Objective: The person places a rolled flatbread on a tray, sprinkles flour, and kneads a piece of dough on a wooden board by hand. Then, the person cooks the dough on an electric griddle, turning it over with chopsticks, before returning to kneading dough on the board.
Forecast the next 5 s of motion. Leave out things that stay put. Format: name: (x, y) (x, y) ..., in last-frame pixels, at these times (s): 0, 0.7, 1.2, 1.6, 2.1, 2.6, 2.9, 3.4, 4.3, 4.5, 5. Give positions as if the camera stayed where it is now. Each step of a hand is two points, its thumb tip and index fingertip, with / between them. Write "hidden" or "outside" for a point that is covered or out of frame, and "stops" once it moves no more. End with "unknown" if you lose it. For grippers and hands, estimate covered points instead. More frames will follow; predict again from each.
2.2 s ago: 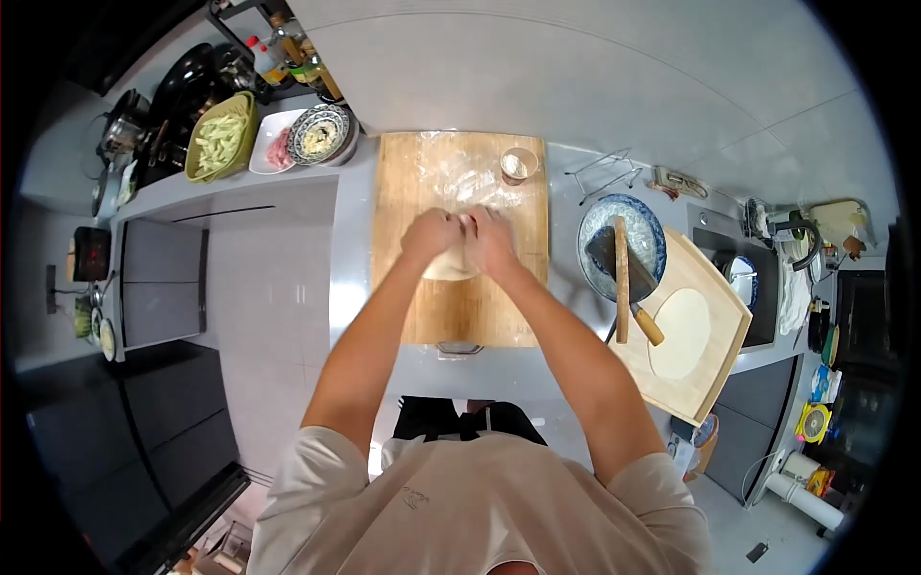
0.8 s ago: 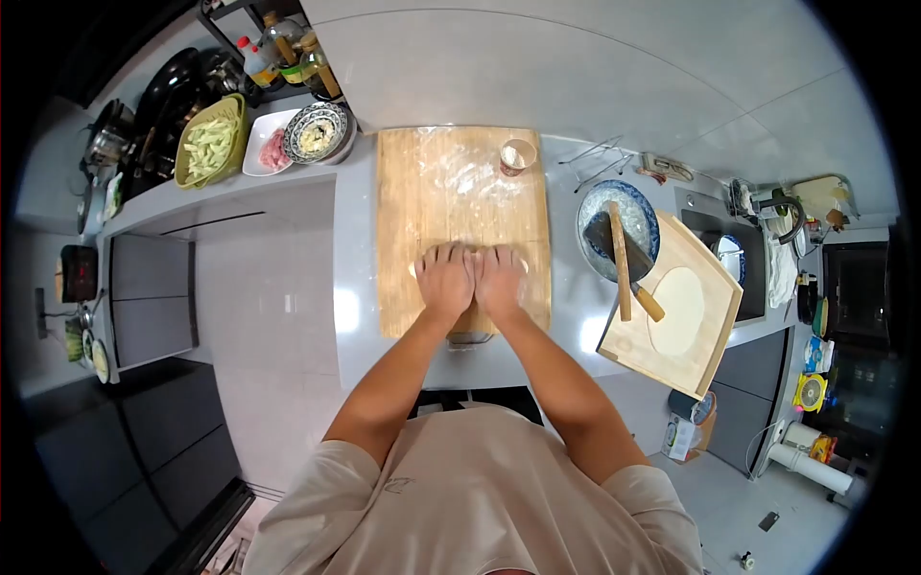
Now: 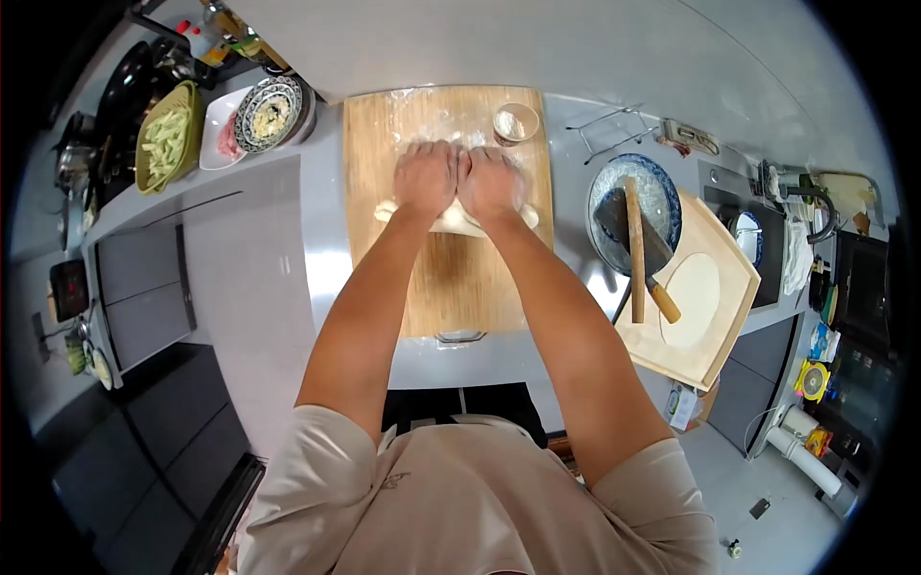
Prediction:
lump of white dough: (456, 217) (456, 263) (455, 218) (467, 267) (461, 260) (461, 235) (443, 269) (438, 228) (463, 243) (466, 223) (463, 240)
left hand: (456, 156)/(446, 163) (455, 246)/(448, 230) (461, 151)/(449, 149) (457, 236)/(448, 235) (462, 220)/(454, 206) (466, 184)/(453, 182) (421, 246)/(416, 238) (418, 166)/(410, 163) (461, 222)/(452, 193) (459, 184)/(451, 172) (457, 209)/(450, 211)
right hand: (464, 154)/(473, 162) (462, 243)/(475, 230) (469, 159)/(478, 163) (481, 239)/(491, 241) (480, 221)/(492, 220) (472, 191)/(481, 192) (450, 248)/(463, 244) (447, 175)/(464, 176) (489, 224)/(504, 213) (491, 191)/(506, 188) (483, 221)/(491, 215)

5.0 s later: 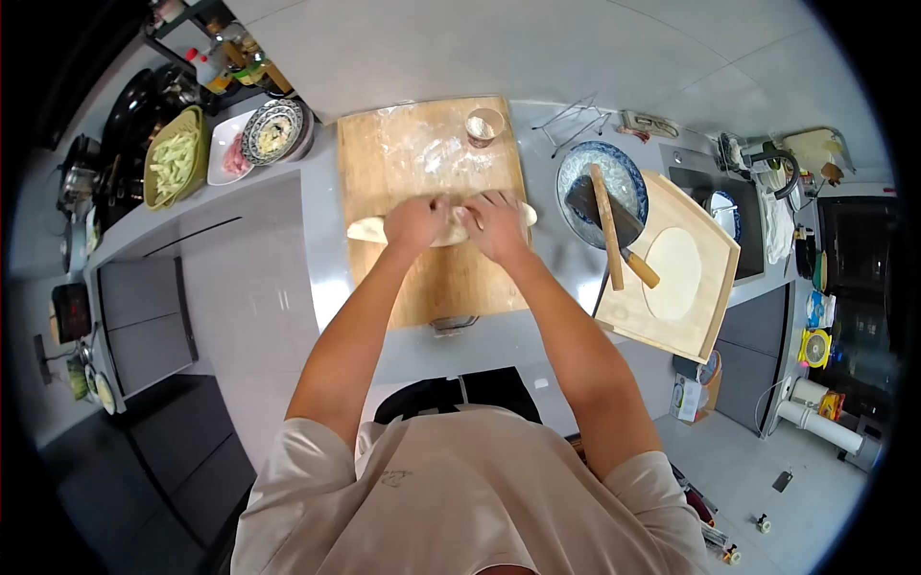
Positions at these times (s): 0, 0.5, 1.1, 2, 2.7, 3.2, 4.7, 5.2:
lump of white dough: (449, 229) (441, 257) (441, 227) (436, 228) (442, 281) (440, 263) (435, 254) (428, 238)
left hand: (441, 202)/(436, 207) (430, 226)/(422, 216) (432, 185)/(424, 182) (425, 170)/(419, 170) (431, 243)/(423, 228) (411, 259)/(402, 233) (425, 189)/(422, 186) (413, 175)/(420, 188)
right hand: (464, 208)/(471, 204) (449, 229)/(463, 220) (443, 184)/(453, 183) (439, 173)/(449, 172) (454, 265)/(468, 236) (483, 234)/(477, 207) (436, 190)/(446, 184) (436, 185)/(439, 191)

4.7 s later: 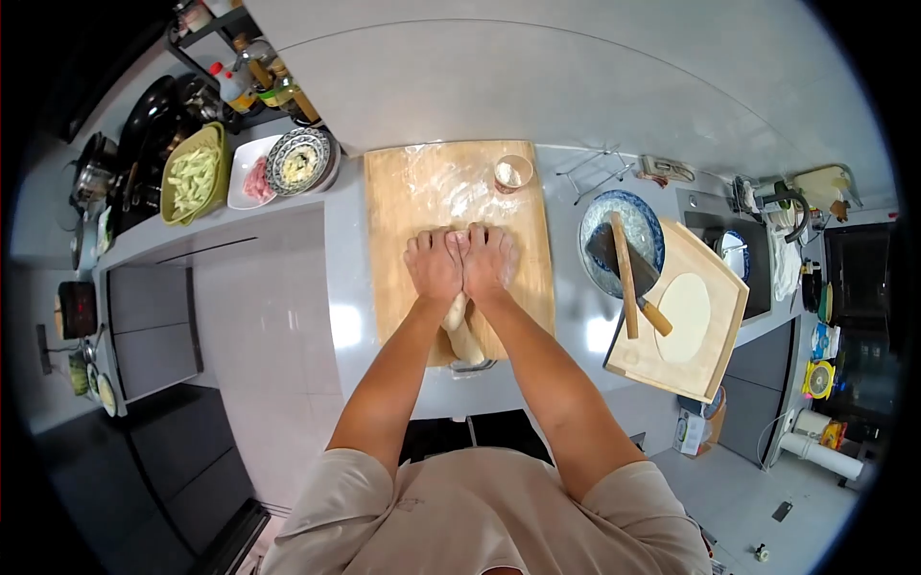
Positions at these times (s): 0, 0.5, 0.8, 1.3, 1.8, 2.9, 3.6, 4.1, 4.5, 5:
lump of white dough: (459, 299) (453, 284) (461, 326) (455, 274) (465, 296) (449, 289) (456, 288) (447, 255) (456, 297) (447, 237)
left hand: (452, 235)/(449, 230) (441, 220)/(446, 232) (457, 272)/(458, 265) (444, 200)/(439, 200) (480, 291)/(465, 271) (441, 294)/(433, 267) (443, 227)/(440, 222) (436, 198)/(438, 210) (448, 251)/(448, 246) (438, 170)/(434, 178)
right hand: (462, 236)/(472, 229) (465, 233)/(466, 238) (461, 275)/(462, 267) (452, 203)/(458, 208) (494, 243)/(500, 232) (450, 211)/(444, 186) (454, 230)/(459, 230) (448, 194)/(451, 202) (456, 259)/(461, 253) (450, 178)/(457, 183)

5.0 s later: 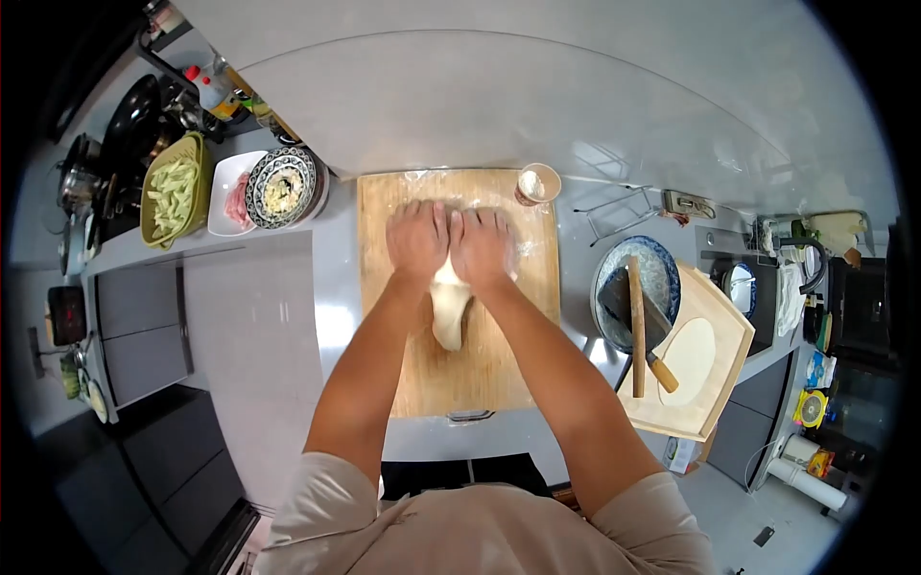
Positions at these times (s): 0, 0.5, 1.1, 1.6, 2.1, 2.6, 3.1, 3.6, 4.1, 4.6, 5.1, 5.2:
lump of white dough: (449, 285) (458, 355) (463, 308) (458, 304) (465, 332) (469, 323) (469, 287) (468, 328) (472, 278) (475, 299) (473, 298) (474, 290)
left hand: (442, 208)/(436, 214) (456, 307)/(450, 301) (472, 242)/(466, 240) (457, 286)/(441, 265) (458, 345)/(459, 346) (472, 298)/(470, 285) (469, 228)/(463, 224) (469, 312)/(462, 302) (471, 224)/(459, 225) (474, 262)/(457, 266) (470, 259)/(462, 256) (471, 238)/(461, 239)
right hand: (455, 216)/(463, 220) (479, 308)/(477, 308) (481, 254)/(488, 254) (522, 288)/(529, 281) (501, 318)/(498, 296) (487, 308)/(501, 295) (483, 236)/(491, 237) (483, 318)/(490, 313) (495, 239)/(501, 243) (489, 272)/(493, 272) (488, 270)/(498, 270) (490, 253)/(500, 255)

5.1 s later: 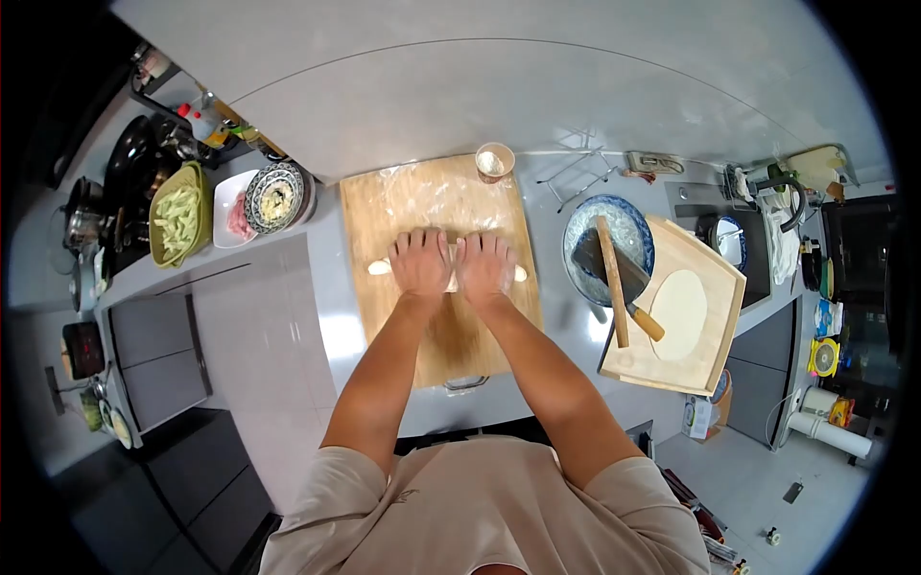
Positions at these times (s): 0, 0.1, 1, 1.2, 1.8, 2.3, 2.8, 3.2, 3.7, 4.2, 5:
lump of white dough: (450, 270) (451, 261) (434, 275) (433, 265) (436, 263) (441, 268) (443, 240) (443, 274) (433, 326) (437, 318) (429, 323)
left hand: (442, 234)/(436, 234) (440, 217)/(434, 220) (425, 255)/(419, 249) (423, 230)/(416, 230) (425, 221)/(421, 231) (439, 265)/(430, 242) (432, 203)/(423, 202) (428, 288)/(415, 286) (403, 293)/(398, 281) (433, 268)/(426, 254) (421, 265)/(429, 271)
right hand: (461, 244)/(470, 243) (461, 228)/(471, 230) (438, 259)/(451, 248) (437, 235)/(451, 228) (436, 226)/(444, 229) (454, 267)/(466, 248) (453, 205)/(467, 203) (487, 261)/(496, 238) (439, 348)/(433, 329) (443, 264)/(451, 257) (441, 279)/(440, 273)

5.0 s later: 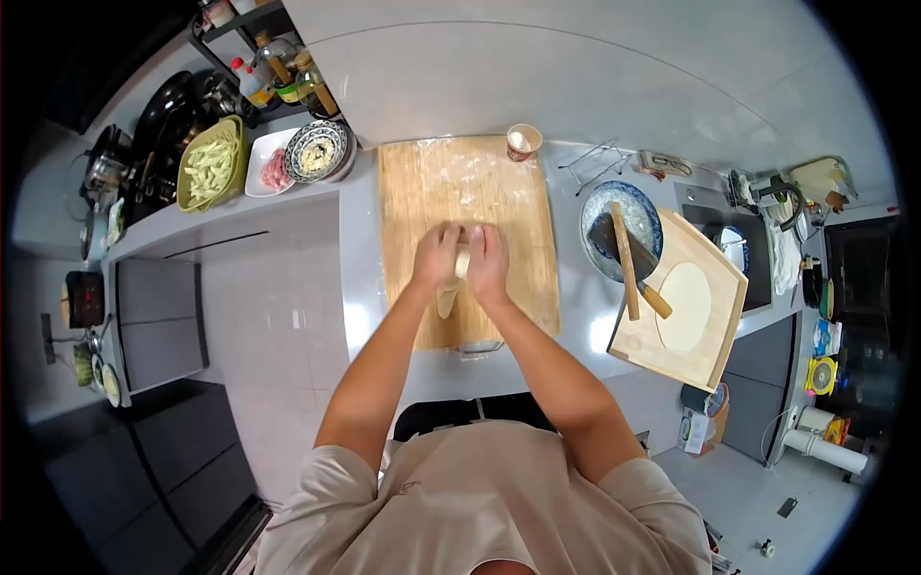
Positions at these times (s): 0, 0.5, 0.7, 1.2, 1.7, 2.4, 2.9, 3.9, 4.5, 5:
lump of white dough: (458, 270) (458, 251) (460, 233) (464, 254) (477, 256) (458, 264) (458, 264) (474, 252) (443, 274) (442, 276)
paper cup of flour: (522, 142) (522, 142) (522, 142) (522, 142) (520, 140) (444, 214) (444, 225) (503, 162) stops
left hand: (452, 222)/(457, 232) (458, 218)/(455, 215) (454, 188)/(451, 189) (459, 228)/(456, 234) (463, 236)/(458, 241) (451, 235)/(444, 196) (444, 245)/(441, 206) (469, 270)/(466, 239) (439, 269)/(434, 262) (428, 274)/(417, 254)
right hand: (472, 231)/(471, 229) (464, 224)/(471, 217) (466, 192)/(471, 194) (461, 223)/(465, 230) (519, 148)/(521, 136) (458, 240)/(453, 222) (468, 255)/(463, 231) (515, 193)/(514, 179) (484, 219)/(471, 205) (488, 233)/(484, 223)

